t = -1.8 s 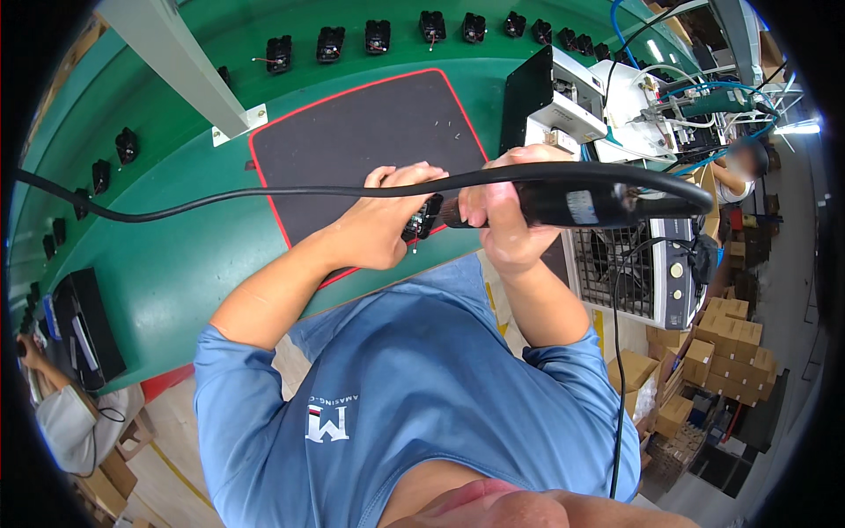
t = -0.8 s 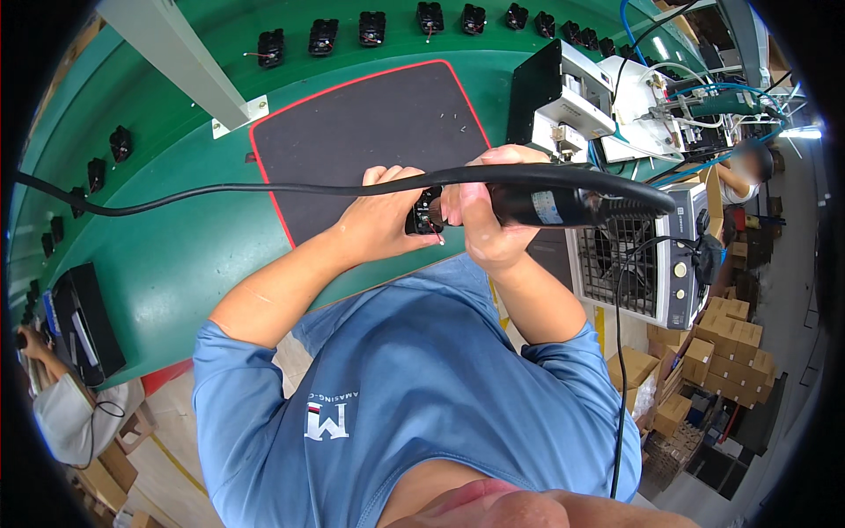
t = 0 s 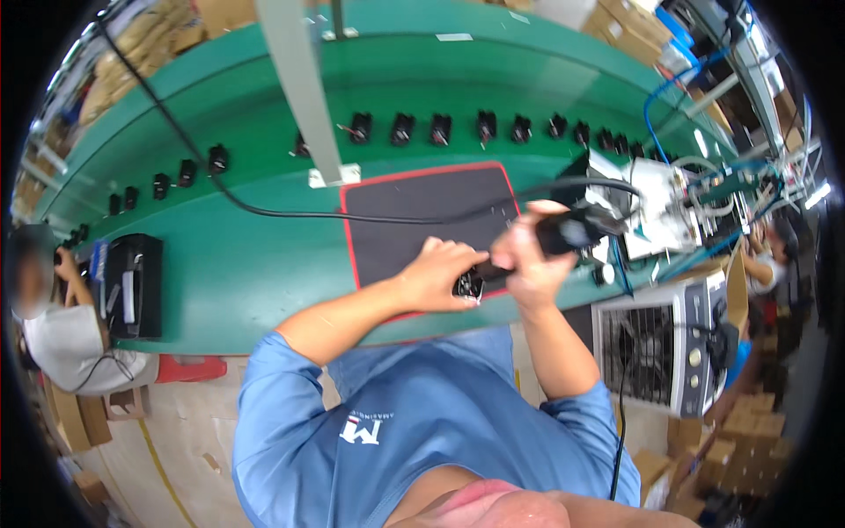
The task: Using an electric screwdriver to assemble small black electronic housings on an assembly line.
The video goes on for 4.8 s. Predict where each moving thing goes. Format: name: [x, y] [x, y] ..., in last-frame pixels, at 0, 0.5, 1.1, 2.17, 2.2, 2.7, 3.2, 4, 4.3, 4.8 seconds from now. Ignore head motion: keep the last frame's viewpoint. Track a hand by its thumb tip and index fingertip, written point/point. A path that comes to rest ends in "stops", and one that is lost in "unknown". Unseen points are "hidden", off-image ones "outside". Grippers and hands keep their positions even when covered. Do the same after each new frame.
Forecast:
black electric screwdriver: [548, 239] [583, 258] [658, 254] [650, 219] [649, 215] [577, 264] [562, 266] [660, 228] [655, 218] [640, 222]
small black housing: [467, 282] [344, 215] [234, 157] stops
small black housing: [302, 144] [302, 144] [282, 151] [476, 284] stops
left hand: [469, 305]/[482, 263] [262, 167]/[257, 129] [285, 161]/[277, 130] [468, 317]/[476, 258] [468, 317]/[475, 257] [476, 316]/[478, 261] [475, 316]/[480, 262] [469, 316]/[475, 262] stops
right hand: [513, 230]/[537, 201] [624, 257]/[577, 220] [694, 256]/[667, 218] [671, 233]/[638, 193] [669, 226]/[637, 189] [621, 294]/[555, 227] [595, 298]/[532, 232] [697, 246]/[659, 191] [680, 230]/[651, 189] [671, 233]/[625, 191]

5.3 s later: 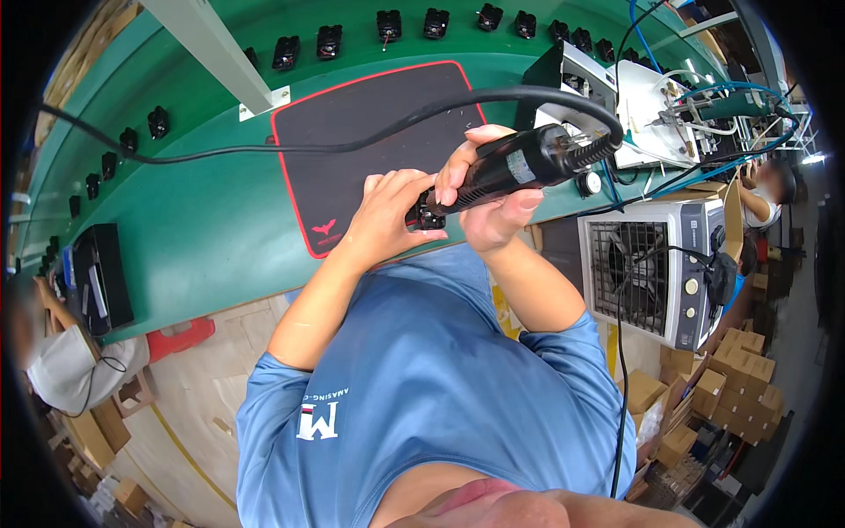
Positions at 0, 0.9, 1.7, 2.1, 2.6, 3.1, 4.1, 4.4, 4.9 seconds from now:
black electric screwdriver: [508, 168] [498, 175] [569, 192] [622, 190] [647, 128] [631, 127] [519, 167] [518, 167] [529, 156]
small black housing: [426, 211] [424, 212] [190, 101] [186, 102] [177, 102] stops
small black housing: [250, 58] [250, 58] [250, 58] [201, 101] [276, 186] [434, 195] [424, 197] stops
left hand: [439, 238]/[439, 180] [438, 237]/[438, 186] [203, 115]/[192, 81] [217, 106]/[212, 80] [255, 216]/[231, 167] [424, 228]/[422, 164] [432, 230]/[428, 168] stops
right hand: [545, 207]/[469, 132] [526, 218]/[454, 147] [621, 206]/[558, 157] [665, 212]/[619, 153] [675, 141]/[643, 94] [666, 143]/[614, 90] [562, 205]/[484, 129] [559, 207]/[483, 129] [560, 199]/[474, 130]

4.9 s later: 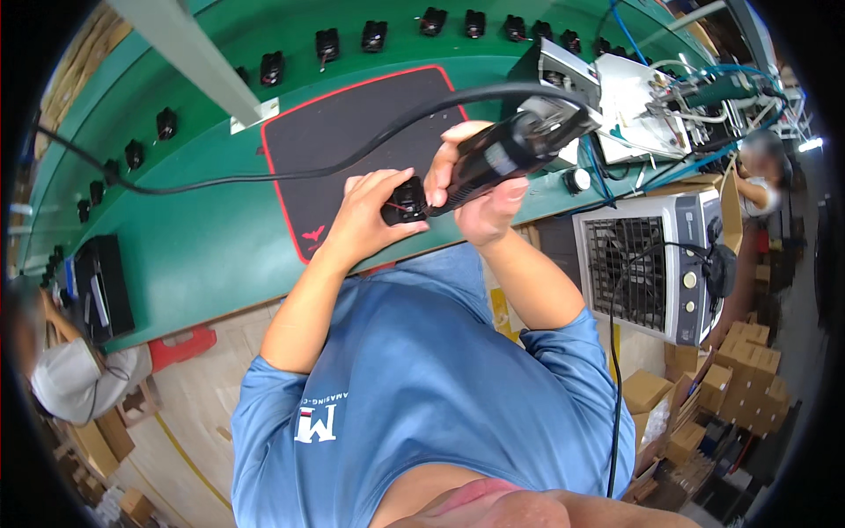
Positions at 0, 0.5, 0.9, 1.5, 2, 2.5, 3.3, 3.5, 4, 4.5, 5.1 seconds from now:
black electric screwdriver: [502, 154] [635, 117] [625, 101] [612, 84] [536, 159] [468, 159] [565, 129] [554, 162] [626, 146] [632, 114] [624, 104]
small black housing: [407, 201] [405, 202] [406, 201] [407, 202] [407, 203] [405, 214] [361, 215] [200, 157] hidden hidden [159, 131]
small black housing: [240, 75] [240, 75] [240, 75] [240, 75] [240, 75] [240, 75] [240, 75] [240, 75] [182, 120] [198, 112] [274, 204]
left hand: [420, 232]/[413, 174] [412, 233]/[407, 174] [412, 232]/[405, 173] [415, 232]/[407, 173] [418, 232]/[414, 174] [418, 236]/[413, 179] [383, 238]/[380, 170] [215, 170]/[202, 123] [180, 144]/[176, 99] [207, 123]/[193, 93] [291, 243]/[254, 178]
right hand: [533, 194]/[448, 133] [670, 132]/[628, 84] [676, 117]/[611, 73] [652, 76]/[604, 59] [593, 207]/[501, 105] [501, 195]/[431, 128] [652, 182]/[540, 66] [620, 175]/[531, 118] [671, 159]/[620, 108] [657, 121]/[622, 81] [652, 110]/[611, 74]

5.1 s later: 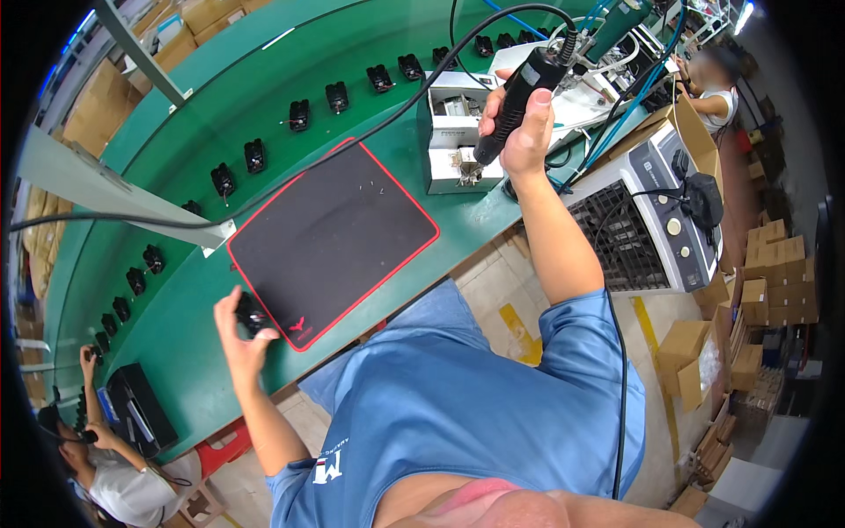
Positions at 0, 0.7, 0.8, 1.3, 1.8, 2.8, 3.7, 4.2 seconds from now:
black electric screwdriver: [523, 99] [498, 134] [474, 171] [394, 235] [390, 235] [386, 242] [529, 100] [526, 109]
small black housing: [252, 314] [364, 277] [367, 276] [371, 274] [371, 274] [370, 275] [365, 276] [363, 276]
left hand: [285, 336]/[238, 289] [391, 303]/[357, 251] [394, 303]/[364, 250] [397, 300]/[365, 249] [398, 299]/[364, 248] [398, 297]/[365, 249] [388, 299]/[359, 248] [386, 299]/[359, 248]
right hand: [549, 92]/[501, 75] [534, 129]/[473, 103] [527, 174]/[440, 132] [437, 258]/[361, 210] [423, 254]/[359, 214] [410, 270]/[353, 225] [564, 93]/[517, 68] [567, 111]/[506, 77]

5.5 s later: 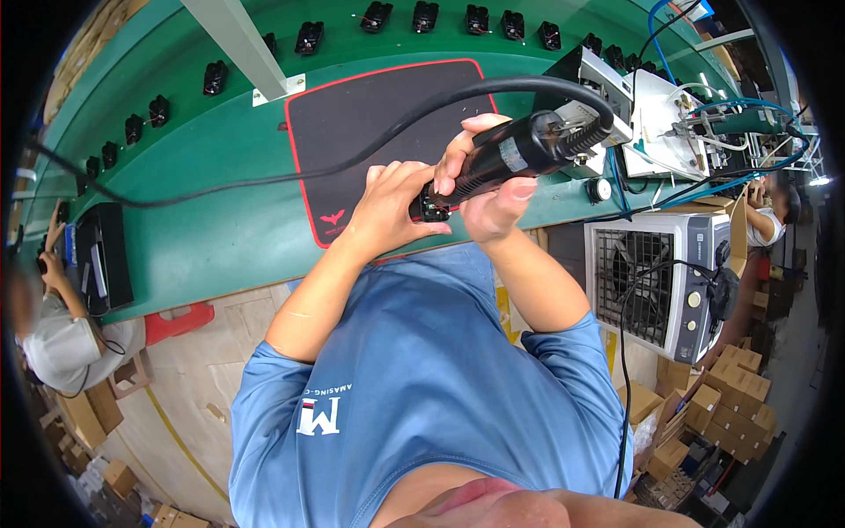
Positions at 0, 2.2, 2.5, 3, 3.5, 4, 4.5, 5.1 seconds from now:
black electric screwdriver: [502, 156] [438, 119] [70, 200] hidden hidden hidden hidden hidden
green screwdriver with blue hoses: [739, 123] [739, 123] [739, 123] [739, 123] [739, 123] [739, 123] [767, 116] [551, 61]
small black housing: [432, 205] [183, 94] stops
left hand: [443, 233]/[442, 172] [109, 226]/[176, 80] [126, 344]/[79, 172] unknown
right hand: [531, 189]/[465, 121] [420, 175]/[415, 98] [108, 215]/[57, 264] [316, 88]/[250, 25] [640, 169]/[650, 159] [717, 152]/[730, 156] [750, 95]/[748, 95] [602, 70]/[487, 32]

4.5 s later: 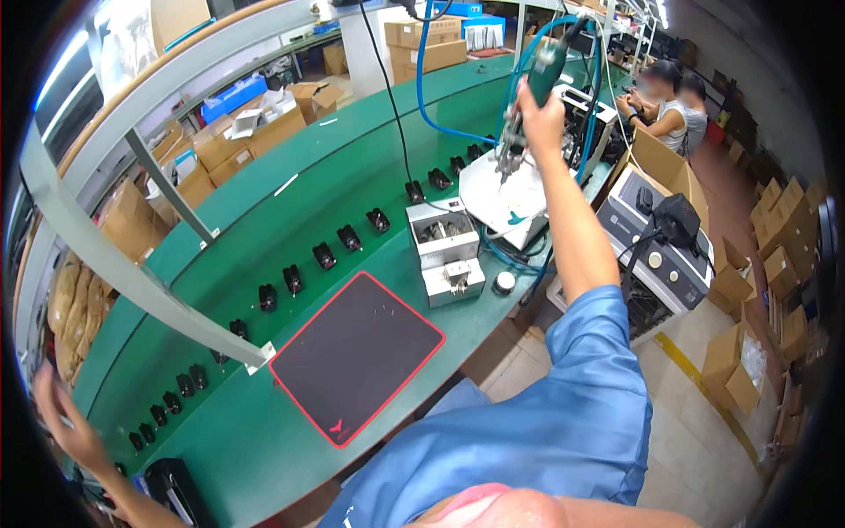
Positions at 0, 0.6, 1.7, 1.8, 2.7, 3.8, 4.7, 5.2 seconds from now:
green screwdriver with blue hoses: [540, 79] [303, 333] [324, 301] [324, 279] [387, 265] [373, 273] [363, 297] [363, 298]
small black housing: [199, 376] [199, 376] [199, 376] [199, 376] [194, 387] [369, 364] [367, 365] hidden
right hand: [518, 85]/[521, 84] [317, 313]/[296, 313] [358, 300]/[306, 272] [377, 252]/[317, 245] [434, 249]/[377, 235] [453, 252]/[357, 245] [420, 290]/[347, 284] [415, 294]/[347, 287]

